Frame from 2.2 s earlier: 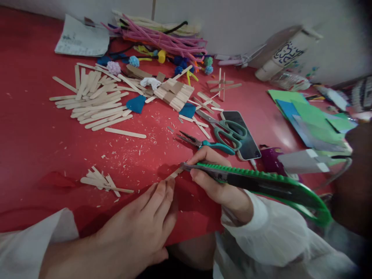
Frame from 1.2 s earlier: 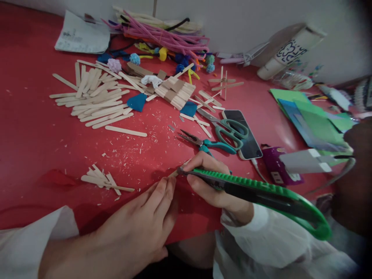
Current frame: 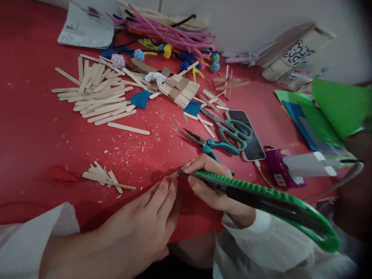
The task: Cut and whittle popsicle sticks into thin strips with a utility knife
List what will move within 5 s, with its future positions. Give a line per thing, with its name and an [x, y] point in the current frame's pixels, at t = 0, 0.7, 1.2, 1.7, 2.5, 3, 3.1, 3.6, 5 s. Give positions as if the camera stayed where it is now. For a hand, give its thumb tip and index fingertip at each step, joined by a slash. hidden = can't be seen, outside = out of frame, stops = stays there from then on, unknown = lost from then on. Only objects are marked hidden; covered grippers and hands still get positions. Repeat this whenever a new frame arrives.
green and black utility knife: [258, 198] [257, 204] [253, 216] [254, 217] [258, 208] [257, 218] [255, 222] [265, 209] [265, 200]
left hand: [169, 241]/[179, 194] [170, 239]/[179, 194] [171, 238]/[180, 195] [174, 229]/[180, 194] [169, 240]/[178, 197] [173, 229]/[180, 195] [173, 229]/[180, 194] [171, 234]/[180, 194] [171, 232]/[178, 196]
right hand: [190, 176]/[188, 176] [187, 180]/[188, 179] [184, 180]/[187, 183] [180, 183]/[184, 183] [190, 178]/[186, 181] [184, 181]/[187, 185] [182, 183]/[186, 187] [193, 178]/[190, 181] [191, 177]/[190, 179]

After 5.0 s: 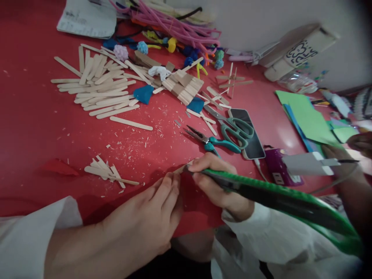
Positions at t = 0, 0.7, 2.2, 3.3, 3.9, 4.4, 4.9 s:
green and black utility knife: [271, 196] [270, 184] [269, 200] [266, 215] [270, 208] [275, 210] [271, 208]
wooden popsicle stick: [177, 172] [183, 163] [185, 176] stops
left hand: [173, 227]/[180, 192] [186, 251]/[191, 199] [172, 253]/[190, 180] [176, 253]/[189, 178] [172, 252]/[188, 178] [173, 252]/[187, 178] [180, 252]/[189, 177]
right hand: [196, 173]/[194, 175] [199, 160]/[199, 159] [198, 175]/[197, 175] [194, 178]/[193, 179] [195, 178]/[193, 179] [200, 175]/[197, 179] [195, 176]/[194, 179]

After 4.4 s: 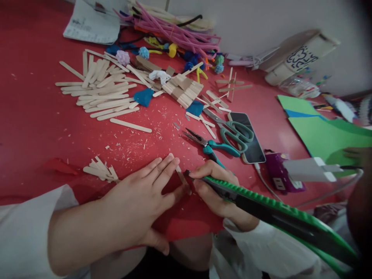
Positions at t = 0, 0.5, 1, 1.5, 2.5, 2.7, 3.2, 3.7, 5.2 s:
green and black utility knife: [271, 215] [268, 213] [261, 219] [274, 217] [265, 213] [263, 216] [259, 216] [275, 204] hidden
left hand: [168, 256]/[185, 181] [176, 257]/[187, 180] [174, 257]/[184, 181] [176, 257]/[188, 183] [171, 257]/[186, 182] [173, 258]/[188, 181] [175, 256]/[186, 182] [169, 256]/[188, 184] [169, 257]/[187, 183]
right hand: [197, 178]/[194, 182] [193, 179]/[191, 181] [188, 183]/[187, 184] [204, 186]/[203, 186] [195, 180]/[193, 183] [191, 181]/[189, 182] [188, 183]/[187, 184] [208, 179]/[207, 183] unknown

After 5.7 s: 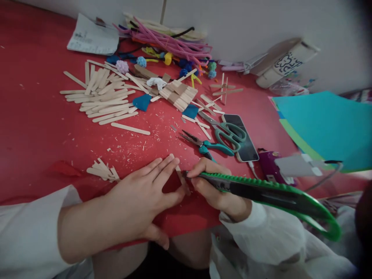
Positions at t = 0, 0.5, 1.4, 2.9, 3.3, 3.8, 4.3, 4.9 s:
green and black utility knife: [260, 191] [259, 204] [280, 179] [253, 172] [257, 177] [262, 183] [262, 190] [254, 190]
wooden popsicle stick: [183, 180] [182, 179] [180, 179] [177, 182] [175, 181] [178, 181] stops
left hand: [163, 249]/[187, 183] [166, 244]/[187, 182] [168, 246]/[185, 187] [168, 186]/[172, 181] [172, 205]/[175, 183] [166, 249]/[184, 182] [163, 249]/[184, 184] [166, 247]/[182, 184]
right hand: [193, 175]/[191, 180] [192, 179]/[190, 185] [211, 165]/[213, 165] [195, 158]/[195, 158] [195, 158]/[195, 158] [196, 163]/[195, 162] [195, 169]/[191, 168] [188, 176]/[188, 177]

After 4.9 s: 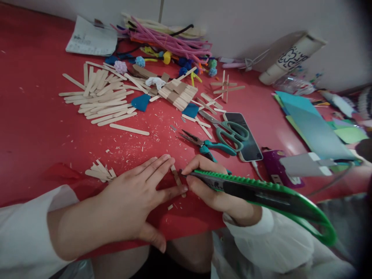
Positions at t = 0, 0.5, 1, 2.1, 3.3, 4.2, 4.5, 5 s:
green and black utility knife: [257, 193] [256, 193] [255, 194] [254, 215] [252, 207] [251, 213] [250, 212] [264, 212]
left hand: [166, 250]/[183, 186] [168, 255]/[185, 185] [168, 255]/[183, 187] [168, 253]/[179, 186] [172, 251]/[186, 182] [174, 250]/[182, 186] [174, 252]/[180, 186] [168, 253]/[183, 185]
right hand: [188, 177]/[188, 178] [187, 177]/[188, 180] [187, 176]/[187, 180] [185, 182]/[184, 182] [185, 179]/[184, 182] [182, 181]/[181, 183] [181, 180]/[181, 183] [191, 179]/[190, 181]

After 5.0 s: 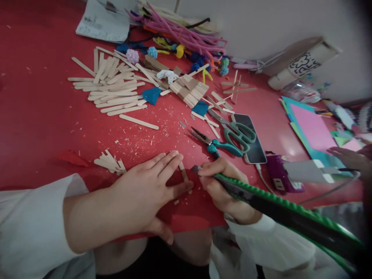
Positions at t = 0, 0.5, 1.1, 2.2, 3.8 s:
green and black utility knife: [276, 212] [267, 205] [266, 206] [272, 204] [265, 216]
left hand: [172, 244]/[190, 181] [181, 245]/[192, 180] [183, 242]/[188, 180] [174, 243]/[190, 180] [177, 239]/[187, 180]
right hand: [200, 176]/[199, 178] [195, 176]/[196, 179] [194, 177]/[195, 179] [199, 174]/[198, 176] [190, 181]/[191, 183]

